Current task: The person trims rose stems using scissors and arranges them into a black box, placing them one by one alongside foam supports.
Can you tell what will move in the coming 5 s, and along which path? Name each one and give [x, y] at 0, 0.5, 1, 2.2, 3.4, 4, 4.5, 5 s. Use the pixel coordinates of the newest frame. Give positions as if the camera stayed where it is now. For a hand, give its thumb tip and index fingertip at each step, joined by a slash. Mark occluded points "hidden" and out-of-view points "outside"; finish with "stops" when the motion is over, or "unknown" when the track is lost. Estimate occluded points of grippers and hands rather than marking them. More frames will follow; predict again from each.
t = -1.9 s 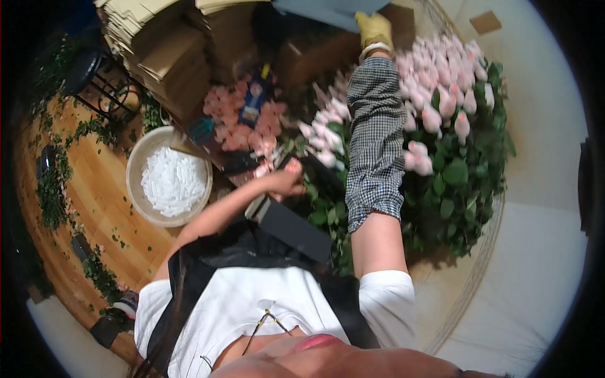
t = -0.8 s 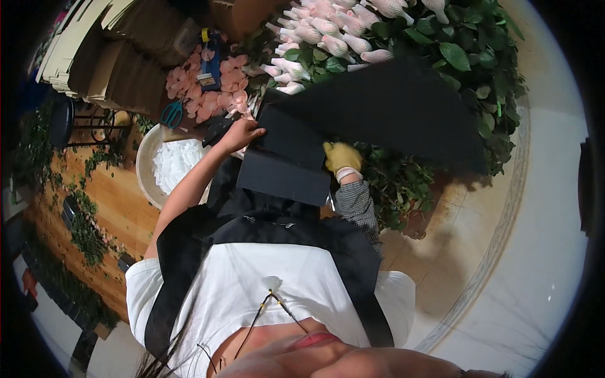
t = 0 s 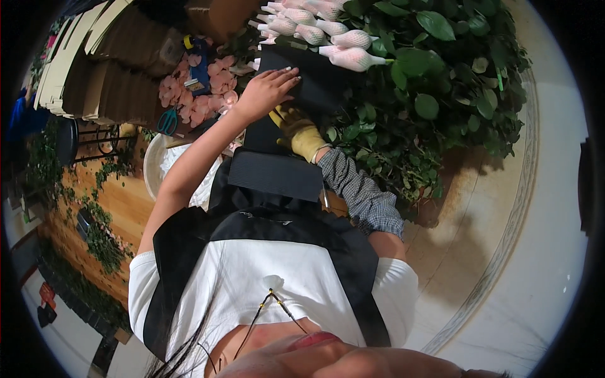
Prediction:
black corrugated wrapping sheet: [293, 104] [284, 111] [290, 115] [356, 132] [330, 123] [326, 120] [321, 110] [321, 110]
brown cardboard insert: hidden hidden [108, 70] [261, 129] [264, 126] [263, 124] [261, 134] hidden
pink rose with leafy stem: hidden hidden hidden hidden hidden hidden [349, 156] [320, 158]
left hand: [291, 99]/[299, 79] [167, 75]/[166, 64] [104, 80]/[99, 72] [286, 105]/[292, 70] [264, 137]/[267, 113] [263, 136]/[265, 113] [267, 129]/[265, 115] [264, 142]/[265, 128]
right hand: [280, 141]/[274, 112] [284, 140]/[277, 110] [289, 137]/[277, 113] [277, 140]/[274, 113] [335, 158]/[346, 149] [395, 127]/[398, 121] [407, 192]/[411, 178] [367, 160]/[376, 144]

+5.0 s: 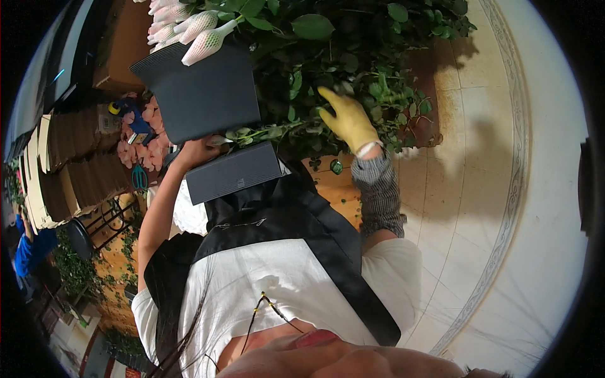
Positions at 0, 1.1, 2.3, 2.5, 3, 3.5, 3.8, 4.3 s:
pink rose with leafy stem: hidden [353, 86] [286, 126] stops
bunch of pink roses: hidden hidden [266, 21] [266, 21] outside [295, 48] [296, 50] outside
left hand: [221, 147]/[217, 135] [203, 109]/[221, 135] [217, 145]/[213, 123] [216, 147]/[211, 124] [215, 147]/[214, 125] [216, 142]/[216, 132] [217, 142]/[215, 137] [219, 139]/[220, 122]
right hand: [320, 109]/[321, 89] [444, 92]/[453, 87] [335, 24]/[338, 4] outside outside outside [375, 10]/outside outside

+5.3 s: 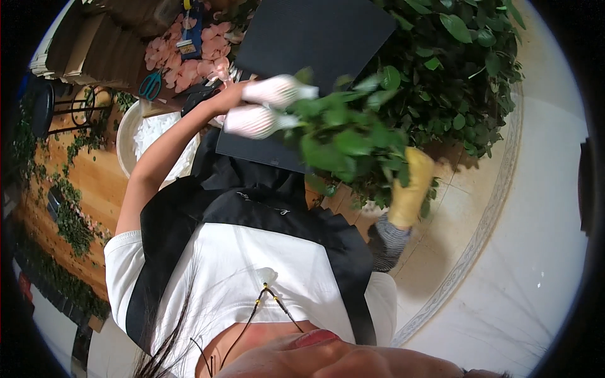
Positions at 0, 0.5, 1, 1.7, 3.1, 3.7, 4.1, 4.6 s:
bunch of pink roses: [331, 123] [310, 109] [304, 113] hidden hidden hidden hidden hidden
white foam net sleeves: hidden hidden hidden [257, 105] [258, 102] [265, 93] [227, 98] [276, 97]
left hand: [258, 106]/[266, 86] [259, 107]/[264, 88] [269, 89]/[267, 87] [242, 104]/[240, 106] [244, 94]/[246, 103] [252, 83]/[250, 88] [267, 84]/[260, 79] [274, 90]/[268, 86]
right hand: [399, 166]/[406, 149] [364, 136]/[367, 124] [347, 136]/[353, 134] [275, 106]/[270, 95] [282, 118]/[288, 118] [289, 114]/[300, 117] [294, 87]/[296, 77] [311, 101]/[309, 96]

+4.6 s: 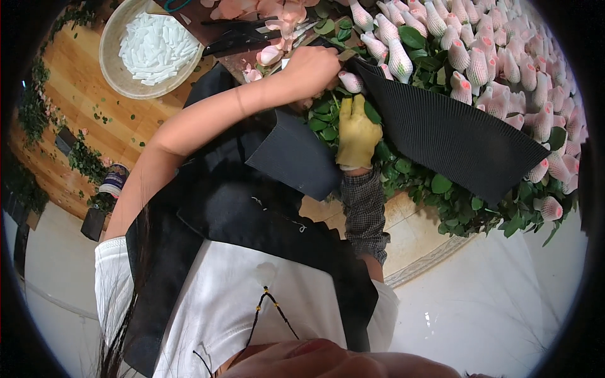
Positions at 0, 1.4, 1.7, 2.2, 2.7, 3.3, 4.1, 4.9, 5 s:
white foam net sleeves: [326, 87] [319, 102] [184, 52] hidden hidden hidden hidden hidden hidden
left hand: [328, 77]/[325, 67] [339, 86]/[331, 77] [176, 50]/[159, 47] [317, 86]/[319, 65] [343, 92]/[333, 72] [337, 112]/[341, 92] [344, 112]/[350, 92] [281, 57]/[280, 41] [298, 66]/[297, 53]
right hand: [353, 103]/[354, 97] [354, 93]/[366, 78] [343, 98]/[352, 88] [336, 113]/[343, 93] [346, 116]/[355, 97] [353, 112]/[359, 101] [352, 108]/[358, 96] [347, 102]/[349, 92] [344, 102]/[344, 93]

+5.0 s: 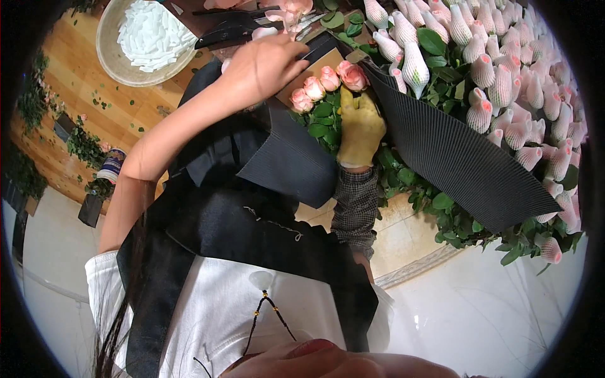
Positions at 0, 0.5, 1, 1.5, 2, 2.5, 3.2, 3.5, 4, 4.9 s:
left hand: [301, 62]/[301, 48] [334, 89]/[344, 56] [338, 88]/[344, 77] [351, 89]/[357, 87] [327, 81]/[333, 54] [337, 107]/[331, 100] [300, 72]/[303, 75] [287, 95]/[298, 85] [299, 105]/[303, 101] [296, 75]/[299, 72]
right hand: [349, 102]/[350, 92] [351, 105]/[350, 90] [350, 109]/[358, 92] [347, 115]/[351, 122] [353, 114]/[354, 112] [351, 109]/[357, 99] [345, 116]/[354, 105] [314, 118]/[325, 109] [312, 120]/[325, 108] [312, 106]/[327, 81]

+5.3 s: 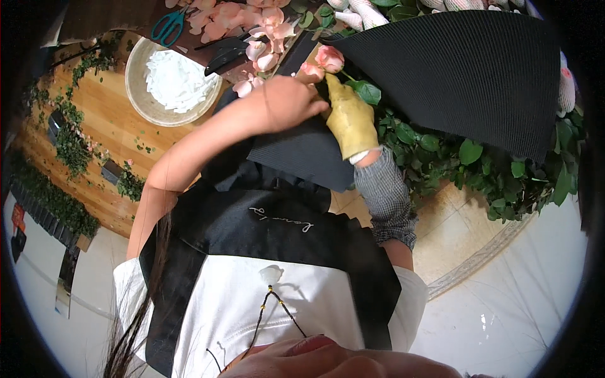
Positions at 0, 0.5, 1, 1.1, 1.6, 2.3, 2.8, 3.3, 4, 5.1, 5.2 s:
left hand: [318, 107]/[303, 99] [309, 94]/[306, 88] [322, 69]/[319, 43] [321, 65]/[317, 41] [331, 69]/[327, 53] [313, 88]/[321, 82] [296, 54]/[290, 37] [319, 73]/[315, 49] [298, 71]/[294, 62] [323, 112]/[313, 104] [322, 109]/[314, 97]
right hand: [324, 102]/[328, 74] [337, 86]/[342, 72] [336, 88]/[346, 72] [336, 83]/[347, 68] [356, 96]/[361, 83] [342, 83]/[347, 76] [334, 80]/[343, 75] [340, 88]/[345, 74] [334, 96]/[338, 84] [329, 86]/[331, 82] [328, 84]/[331, 81]

